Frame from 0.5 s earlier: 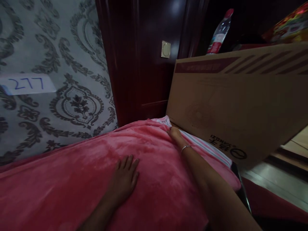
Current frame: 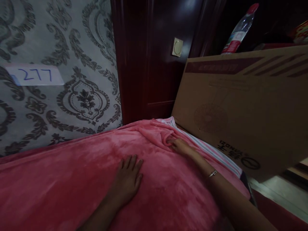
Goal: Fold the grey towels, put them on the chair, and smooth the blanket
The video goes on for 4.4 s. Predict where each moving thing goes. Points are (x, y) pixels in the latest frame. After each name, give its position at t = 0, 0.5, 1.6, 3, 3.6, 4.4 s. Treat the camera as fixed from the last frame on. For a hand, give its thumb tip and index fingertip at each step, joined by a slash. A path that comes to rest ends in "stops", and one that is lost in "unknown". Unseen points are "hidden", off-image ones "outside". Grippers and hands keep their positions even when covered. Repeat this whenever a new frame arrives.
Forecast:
pink fleece blanket: (120, 176) (116, 176) (106, 178) hidden (118, 175) (117, 174)
right hand: (170, 145)/(166, 144) (168, 126)/(168, 128) (167, 125)/(166, 123) unknown

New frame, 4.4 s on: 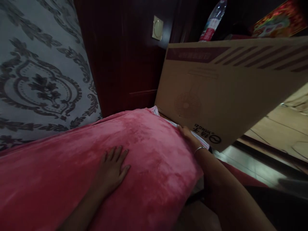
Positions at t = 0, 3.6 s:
pink fleece blanket: (101, 170) outside

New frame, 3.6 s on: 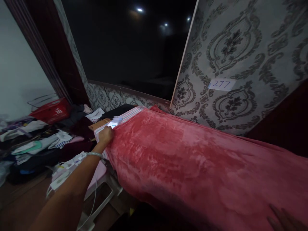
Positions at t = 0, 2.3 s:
left hand: (112, 130)/(110, 131) (118, 133)/(118, 135)

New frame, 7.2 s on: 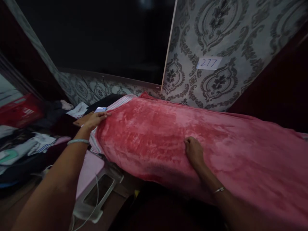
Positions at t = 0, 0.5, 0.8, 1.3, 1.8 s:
pink fleece blanket: (200, 144) (197, 146) (198, 146) (206, 155) (230, 165)
left hand: (111, 116)/(110, 117) (107, 121)/(109, 117) (102, 118)/(105, 114) (94, 109)/(94, 111) (88, 61)/(86, 64)
right hand: (186, 141)/(185, 145) (188, 139)/(184, 139) (180, 144)/(182, 145) (199, 137)/(198, 140) (271, 119)/(264, 123)

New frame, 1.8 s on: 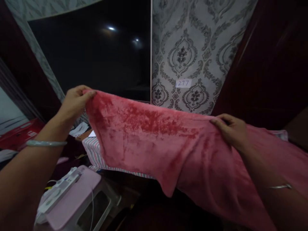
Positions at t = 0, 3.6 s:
pink fleece blanket: (188, 151) (186, 124)

